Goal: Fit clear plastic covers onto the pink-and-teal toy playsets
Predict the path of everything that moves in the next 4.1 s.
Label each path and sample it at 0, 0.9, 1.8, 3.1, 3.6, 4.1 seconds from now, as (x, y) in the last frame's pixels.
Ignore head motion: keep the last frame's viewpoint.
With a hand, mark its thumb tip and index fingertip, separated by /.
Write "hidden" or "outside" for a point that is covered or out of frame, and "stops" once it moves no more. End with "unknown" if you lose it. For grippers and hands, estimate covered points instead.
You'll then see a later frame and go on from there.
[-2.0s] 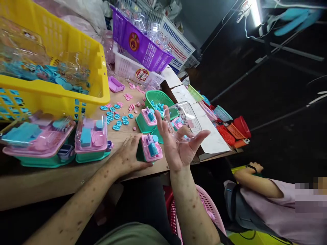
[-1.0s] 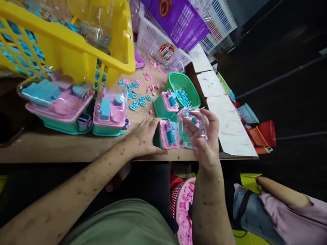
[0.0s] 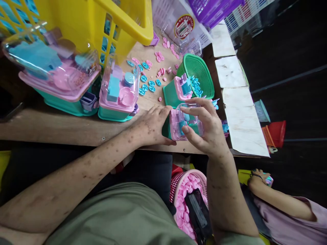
pink-and-teal toy playset: (176, 125) (177, 126) (177, 126) (150, 101) stops
clear plastic cover: (188, 121) (190, 123) (184, 124) (155, 91) stops
pink-and-teal toy playset: hidden hidden (216, 129) (191, 139) (185, 135) (181, 133)
left hand: (174, 143)/(175, 112) (172, 141)/(176, 114) (170, 142)/(180, 105) (174, 159)/(181, 119) unknown
right hand: (179, 128)/(178, 110) (179, 129)/(180, 113) (191, 119)/(187, 106) (202, 147)/(202, 130) unknown

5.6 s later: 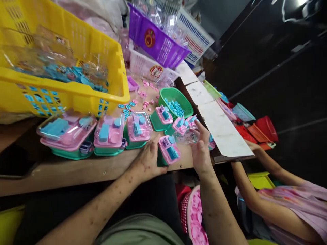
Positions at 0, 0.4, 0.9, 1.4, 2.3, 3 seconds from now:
clear plastic cover: hidden (198, 157) (188, 161) (172, 148) (169, 149) (171, 151)

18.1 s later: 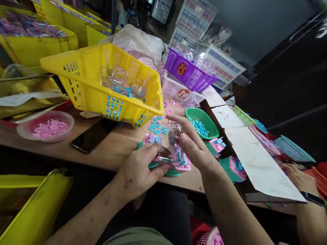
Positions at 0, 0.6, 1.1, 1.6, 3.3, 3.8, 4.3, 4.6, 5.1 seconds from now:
pink-and-teal toy playset: (150, 146) (149, 149) (148, 147) (148, 147) (127, 140) stops
pink-and-teal toy playset: (179, 165) (179, 165) (179, 165) (179, 165) (171, 166) (172, 165) (172, 163) (173, 163) (171, 157)
clear plastic cover: (169, 144) (152, 142) (150, 143) (148, 143) (129, 132) stops
clear plastic cover: hidden hidden hidden hidden (191, 100) (191, 100) (192, 97) (194, 125) (175, 153)
left hand: (172, 163)/(171, 158) (150, 166)/(150, 132) (151, 166)/(148, 135) (150, 165)/(148, 136) (160, 170)/(166, 144) unknown
right hand: (178, 136)/(165, 122) (156, 126)/(150, 124) (145, 133)/(136, 127) (145, 135)/(136, 130) (195, 107)/(192, 107) unknown

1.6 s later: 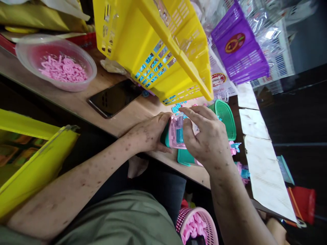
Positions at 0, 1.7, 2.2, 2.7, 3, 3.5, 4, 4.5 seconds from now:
pink-and-teal toy playset: (175, 132) (151, 116) stops
pink-and-teal toy playset: (188, 157) (182, 154) (183, 153) (185, 153) (185, 152) (186, 146) (189, 148) (191, 151)
clear plastic cover: (182, 129) (159, 108) stops
clear plastic cover: hidden (225, 91) (225, 91) (232, 87) (236, 125) (207, 150) (209, 152) (205, 150)
left hand: (170, 151)/(178, 119) (171, 155)/(191, 134) unknown
right hand: (185, 120)/(174, 110) (243, 103)/(235, 101) unknown

